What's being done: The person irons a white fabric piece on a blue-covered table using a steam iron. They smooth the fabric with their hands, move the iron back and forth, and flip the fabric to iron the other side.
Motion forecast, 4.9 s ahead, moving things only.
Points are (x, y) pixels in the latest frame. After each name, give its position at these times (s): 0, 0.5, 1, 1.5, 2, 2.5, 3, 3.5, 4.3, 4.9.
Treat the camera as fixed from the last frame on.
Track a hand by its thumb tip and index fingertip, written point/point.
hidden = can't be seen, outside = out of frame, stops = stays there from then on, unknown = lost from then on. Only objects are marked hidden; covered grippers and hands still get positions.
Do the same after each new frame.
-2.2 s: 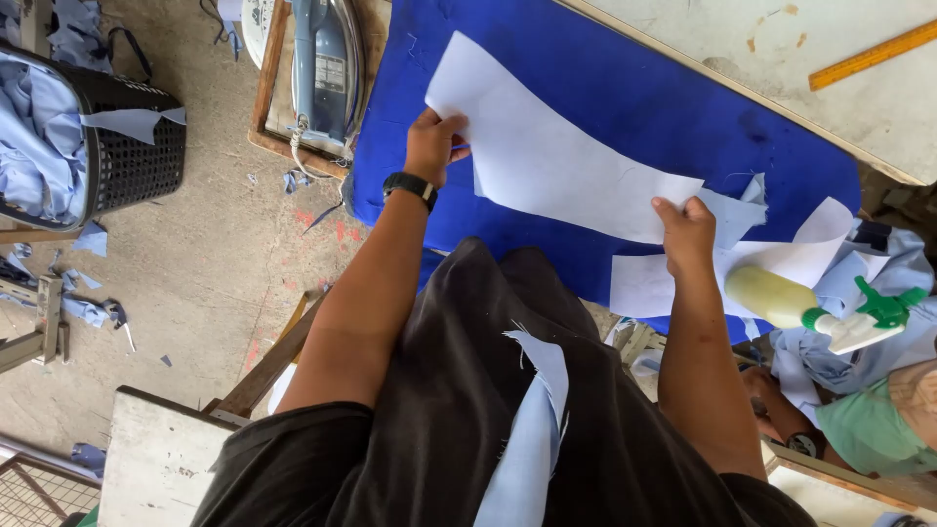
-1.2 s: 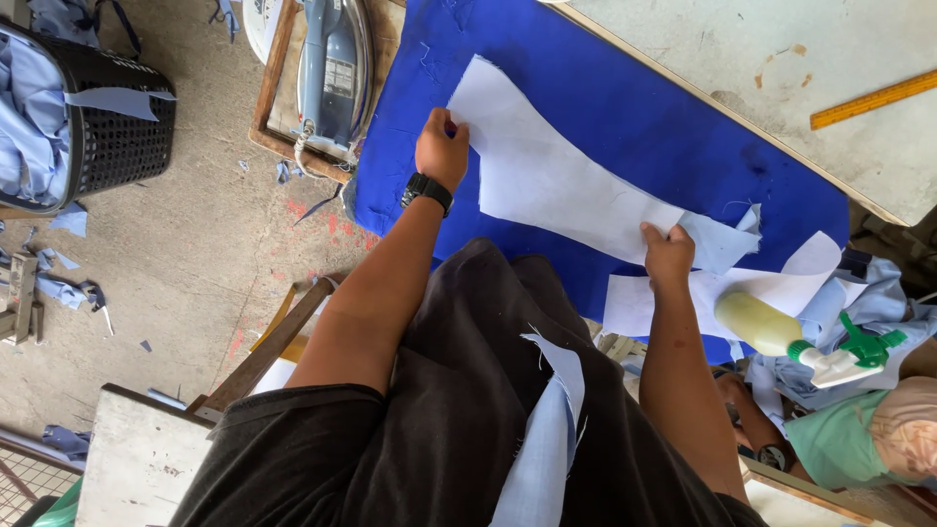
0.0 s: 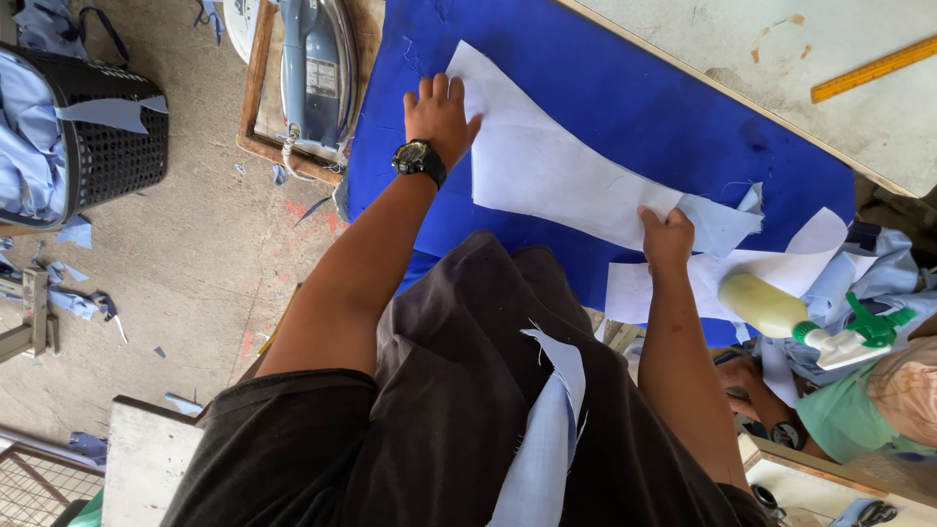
left hand: (481, 114)/(456, 82) (496, 135)/(458, 74) (503, 150)/(456, 77) (510, 161)/(471, 78) (508, 158)/(469, 76) (504, 162)/(511, 113) (511, 183)/(513, 119) unknown
right hand: (643, 206)/(645, 214) (642, 206)/(645, 207) (648, 210)/(662, 233) (652, 203)/(676, 208) (635, 206)/(656, 200) (628, 209)/(657, 203) (625, 212)/(659, 198) (427, 119)/(435, 98) outside (324, 11)/(344, 31)

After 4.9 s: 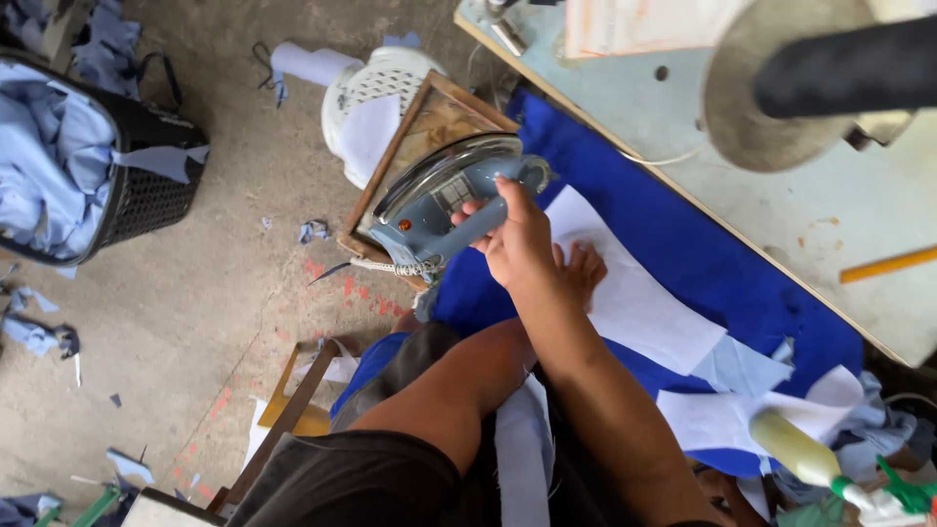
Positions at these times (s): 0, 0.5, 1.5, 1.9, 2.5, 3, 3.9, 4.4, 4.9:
blue-grey electric iron: (457, 205) (768, 332) (689, 360) (650, 343) (604, 291) (572, 253) (581, 266) (607, 303) (676, 339)
right hand: (499, 177)/(496, 184) (855, 340)/(818, 337) (703, 348)/(725, 333) (658, 319)/(681, 307) (607, 262)/(632, 254) (582, 214)/(603, 212) (604, 234)/(625, 233) (632, 280)/(646, 280) (706, 320)/(715, 319)

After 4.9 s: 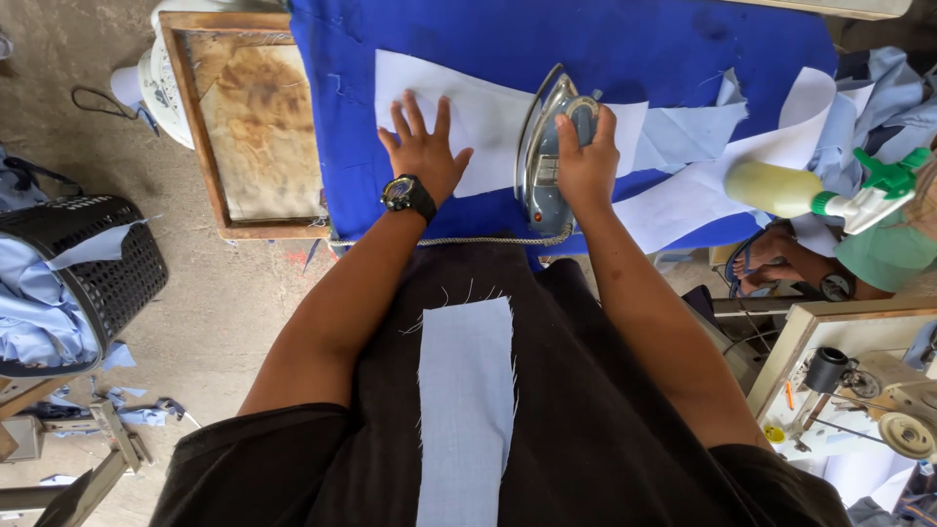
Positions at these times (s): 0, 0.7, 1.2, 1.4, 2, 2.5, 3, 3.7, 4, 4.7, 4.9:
blue-grey electric iron: (556, 154) (630, 156) (530, 159) (522, 157) (490, 167) (440, 137) (400, 115) (431, 156) (438, 173) (428, 152) (407, 135)
left hand: (470, 151)/(443, 99) (477, 157)/(437, 99) (452, 155)/(414, 97) (451, 155)/(413, 98) (435, 154)/(401, 98) (408, 158)/(386, 105) (405, 203)/(359, 134) (401, 223)/(361, 135) (401, 222)/(360, 136) (403, 224)/(362, 136) (385, 199)/(355, 132)
right hand: (564, 119)/(585, 110) (650, 115)/(677, 115) (522, 130)/(553, 115) (510, 124)/(542, 110) (469, 147)/(508, 134) (414, 106)/(454, 94) (369, 73)/(404, 61) (410, 125)/(450, 106) (425, 143)/(461, 96) (411, 122)/(426, 86) (390, 100)/(406, 65)

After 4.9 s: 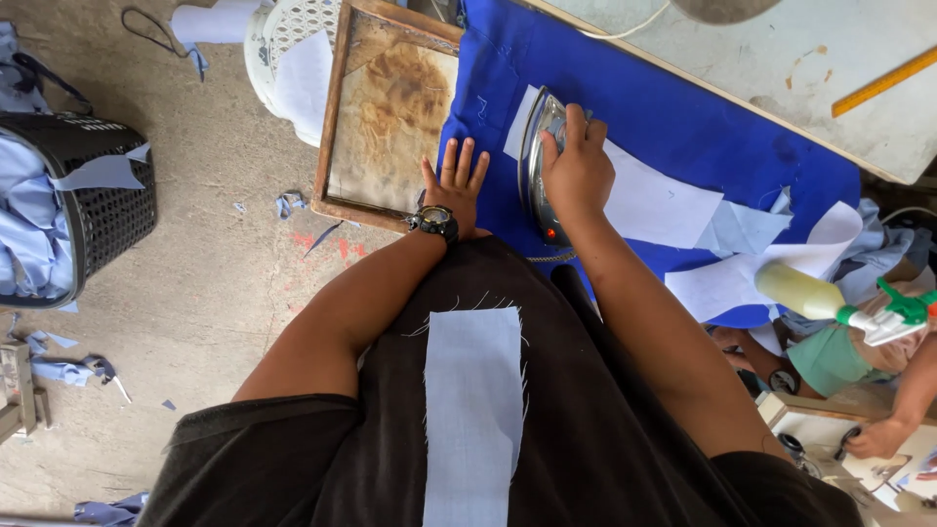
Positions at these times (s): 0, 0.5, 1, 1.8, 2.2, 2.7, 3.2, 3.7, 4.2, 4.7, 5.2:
blue-grey electric iron: (549, 168) (534, 141) (527, 155) (529, 132) (572, 201) (580, 231) (576, 234) (559, 180) (538, 176) (534, 174) (535, 141)
left hand: (483, 215)/(491, 150) (488, 226)/(481, 149) (490, 233)/(482, 150) (483, 229)/(482, 151) (489, 238)/(481, 150) (490, 237)/(482, 149) (491, 237)/(483, 148) (491, 238)/(483, 150) (490, 236)/(484, 148) (490, 238)/(483, 150) (498, 237)/(483, 150)
right hand: (545, 135)/(572, 111) (534, 95)/(558, 73) (535, 120)/(555, 79) (538, 96)/(548, 66) (578, 171)/(597, 143) (587, 207)/(606, 183) (581, 205)/(599, 178) (565, 150)/(582, 119) (539, 141)/(555, 110) (537, 138)/(553, 107) (539, 103)/(552, 72)

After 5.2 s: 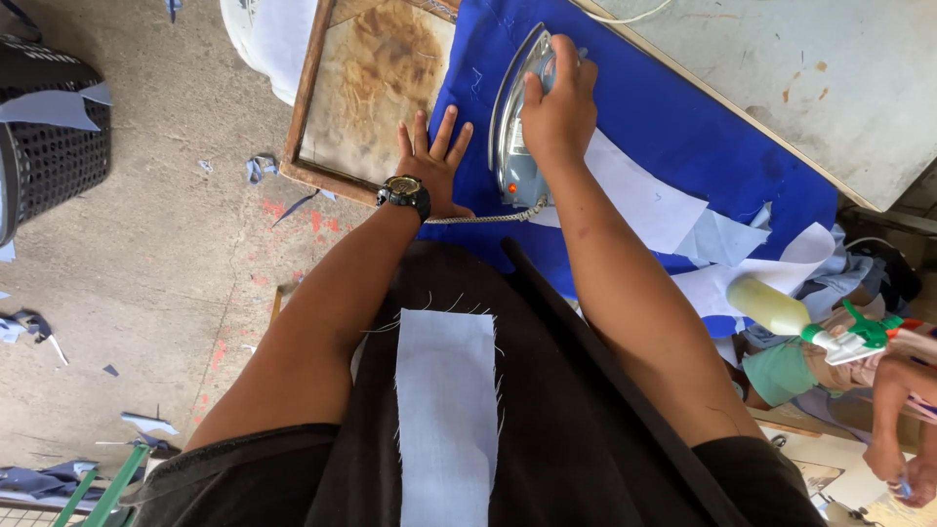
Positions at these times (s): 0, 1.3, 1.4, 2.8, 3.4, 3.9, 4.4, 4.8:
blue-grey electric iron: (526, 120) (528, 134) (528, 130) (594, 201) (590, 199) (565, 213) (552, 186) (537, 145)
left hand: (476, 220)/(469, 125) (475, 219)/(470, 125) (475, 219)/(471, 125) (557, 180)/(571, 129) (544, 177)/(553, 114) (523, 163)/(520, 106) (473, 178)/(455, 121) (469, 174)/(457, 119)
right hand: (534, 79)/(551, 46) (539, 95)/(555, 63) (537, 88)/(553, 56) (603, 175)/(625, 151) (602, 172)/(626, 149) (574, 188)/(595, 164) (559, 155)/(579, 131) (545, 112)/(565, 85)

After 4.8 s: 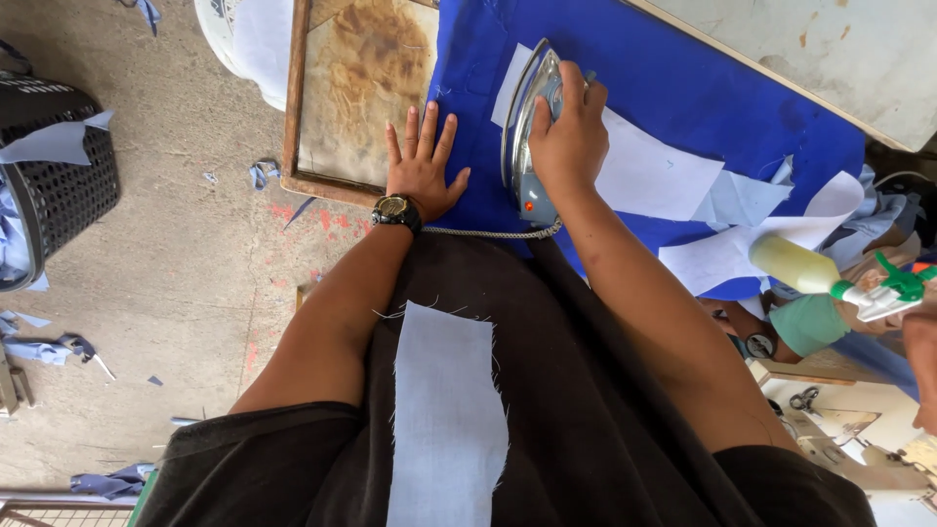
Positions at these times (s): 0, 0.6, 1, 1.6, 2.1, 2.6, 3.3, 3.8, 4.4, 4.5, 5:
white curved fabric piece: (618, 164) (618, 164) (618, 164) (618, 164) (618, 164) (618, 164) (618, 164) (654, 182) (681, 190) stops
blue-grey electric iron: (537, 135) (522, 97) (542, 126) (637, 194) (671, 199) (691, 207) (675, 215) (718, 208) (664, 210) (671, 211) (714, 208)
left hand: (470, 169)/(452, 114) (468, 167)/(453, 112) (471, 168)/(452, 114) (593, 159)/(593, 109) (607, 167)/(606, 122) (607, 165)/(594, 117) (548, 122)/(513, 78) (511, 97)/(495, 91) (538, 119)/(525, 120) (542, 121)/(530, 124) (545, 126)/(535, 132)
right hand: (543, 100)/(561, 69) (526, 59)/(545, 24) (551, 87)/(570, 54) (644, 167)/(668, 141) (673, 181)/(715, 151) (710, 182)/(744, 162) (685, 196)/(717, 174) (750, 184)/(785, 171) (675, 183)/(707, 167) (688, 184)/(720, 169) (744, 184)/(780, 176)

